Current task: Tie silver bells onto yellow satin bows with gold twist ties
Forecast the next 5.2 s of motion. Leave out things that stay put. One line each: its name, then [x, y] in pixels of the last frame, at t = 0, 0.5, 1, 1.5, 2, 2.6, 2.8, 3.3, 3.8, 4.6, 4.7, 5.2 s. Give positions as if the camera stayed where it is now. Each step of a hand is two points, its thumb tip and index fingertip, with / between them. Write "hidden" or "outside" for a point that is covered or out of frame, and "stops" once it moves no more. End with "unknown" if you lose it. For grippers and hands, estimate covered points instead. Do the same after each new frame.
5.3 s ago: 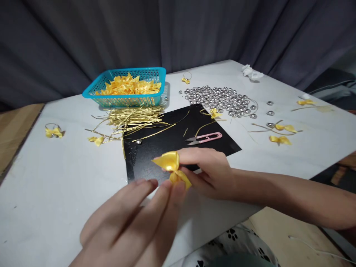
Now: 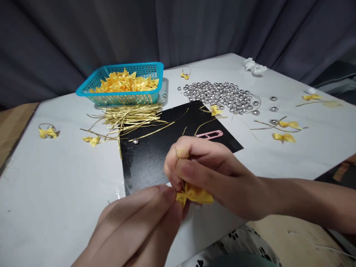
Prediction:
yellow satin bow: [191, 195] [191, 196] [187, 189] [173, 159] [172, 159] [166, 160] [160, 156] [163, 159] [164, 158] [166, 161] stops
gold twist tie: [180, 165] [179, 164] [177, 163] [168, 147] [166, 149] [164, 168] [164, 170] [164, 175] [166, 178] [165, 174] [165, 175] [166, 178]
right hand: [170, 162]/[184, 184] [163, 171]/[183, 185] [168, 159]/[180, 177] [165, 153]/[175, 156] [167, 157]/[174, 156] [165, 155]/[166, 157] [162, 155]/[161, 157] [166, 163]/[163, 170] [162, 165]/[162, 171] [168, 167]/[169, 177] [171, 164]/[172, 182] [173, 162]/[174, 183]

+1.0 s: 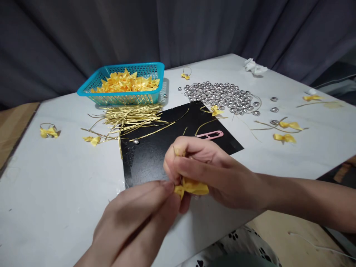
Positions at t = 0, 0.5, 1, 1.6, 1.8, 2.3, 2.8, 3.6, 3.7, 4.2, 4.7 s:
yellow satin bow: [189, 188] [174, 159] [173, 159] [167, 159] [161, 155] [164, 159] [165, 157] [167, 161] [167, 161] [168, 162] [163, 155]
gold twist tie: [179, 162] [169, 147] [167, 148] [165, 167] [165, 169] [165, 174] [167, 178] [166, 174] [166, 174] [167, 177] [165, 177]
left hand: [164, 209]/[178, 189] [169, 165]/[166, 169] [167, 164]/[165, 167] [161, 161]/[154, 165] [154, 158]/[148, 165] [156, 164]/[147, 166] [159, 165]/[153, 168] [159, 168]/[151, 173] [159, 168]/[151, 175] [162, 168]/[155, 178] [156, 163]/[149, 167]
right hand: [170, 158]/[181, 176] [166, 153]/[176, 156] [167, 157]/[175, 155] [166, 155]/[167, 157] [163, 154]/[162, 157] [167, 163]/[164, 170] [163, 164]/[163, 170] [169, 167]/[170, 177] [172, 164]/[173, 181] [174, 162]/[175, 182] [164, 164]/[176, 175]

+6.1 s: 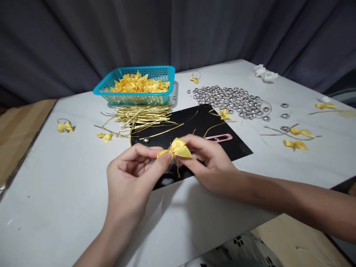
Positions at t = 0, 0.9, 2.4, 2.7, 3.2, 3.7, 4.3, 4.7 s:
yellow satin bow: [175, 151] [178, 159] [181, 152] [180, 151] [179, 150] [172, 142] [175, 154] [234, 154]
gold twist tie: [177, 166] [187, 164] [196, 139] [195, 140] [194, 135] [191, 139] [194, 148] [227, 143]
left hand: [169, 154]/[162, 159] [182, 160]/[178, 164] [179, 155]/[173, 158] [179, 154]/[173, 157] [178, 152]/[171, 155] [171, 145]/[165, 148] [171, 154]/[162, 158] [152, 142]/[151, 136]
right hand: [179, 151]/[177, 153] [188, 149]/[184, 161] [207, 107]/[212, 112] [203, 113]/[206, 113] [202, 110]/[207, 105] [196, 109]/[202, 114] [202, 113]/[204, 120] [223, 112]/[215, 114]

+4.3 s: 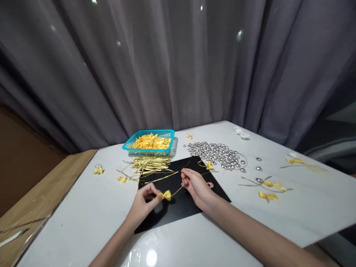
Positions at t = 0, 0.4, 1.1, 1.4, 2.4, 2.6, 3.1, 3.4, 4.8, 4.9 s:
yellow satin bow: [165, 196] [197, 197] [184, 202] [183, 202] hidden hidden [180, 211] [181, 209] [179, 202] [179, 203]
gold twist tie: [177, 191] [193, 189] [178, 188] hidden hidden hidden [171, 195] stops
small silver bell: [146, 183] [149, 184] hidden hidden [166, 190] [165, 190] [165, 190] [166, 187] [175, 200] [175, 201]
left hand: [163, 195]/[157, 198] [152, 185]/[152, 181] [160, 183]/[157, 182] [164, 189]/[159, 186] [167, 193]/[163, 193] [166, 194]/[163, 193] [166, 195]/[164, 193] [164, 186]/[159, 183] [161, 187]/[161, 191] [163, 188]/[163, 188]
right hand: [181, 168]/[183, 172] [187, 170]/[186, 170] [175, 178]/[173, 180] [176, 179]/[171, 181] [170, 191]/[169, 196] [169, 191]/[170, 195] [164, 189]/[171, 190] [165, 187]/[172, 188] [167, 186]/[166, 190] [167, 184]/[167, 188]

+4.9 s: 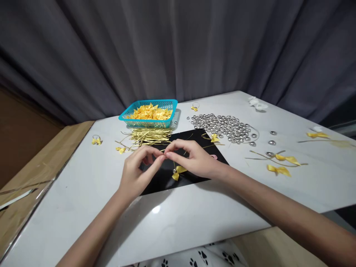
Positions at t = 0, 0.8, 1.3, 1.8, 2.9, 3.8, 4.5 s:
yellow satin bow: [178, 173] [177, 167] [171, 164] [174, 165] [174, 166] [167, 162] [172, 165]
gold twist tie: [173, 163] [182, 157] [183, 162] [182, 160] [177, 160] [173, 161] hidden
left hand: [161, 157]/[161, 158] [176, 169]/[177, 161] [169, 166]/[170, 160] [172, 174]/[174, 164] [171, 163]/[168, 169] [167, 160]/[163, 166] [169, 165]/[169, 166]
right hand: [166, 154]/[165, 157] [184, 135]/[184, 137] [180, 139]/[181, 143] [182, 139]/[182, 142] [178, 146]/[179, 149] [175, 156]/[176, 159] [174, 151]/[175, 154]

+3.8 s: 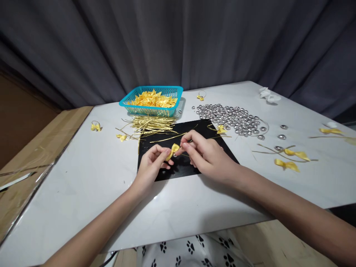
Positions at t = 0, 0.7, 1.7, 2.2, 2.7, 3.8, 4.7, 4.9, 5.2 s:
gold twist tie: [181, 150] hidden [183, 156] [179, 148] [186, 140] stops
small silver bell: hidden hidden [186, 162] [181, 158] [175, 155] hidden hidden hidden hidden
left hand: [173, 149]/[168, 155] [175, 154]/[175, 155] [177, 156]/[175, 151] [174, 154]/[174, 153] [173, 151]/[170, 153] [174, 155]/[172, 156] stops
right hand: [183, 144]/[183, 148] [181, 140]/[182, 143] [183, 135]/[183, 138] [184, 143]/[179, 144] [195, 142]/[190, 143] [188, 153]/[183, 158] stops

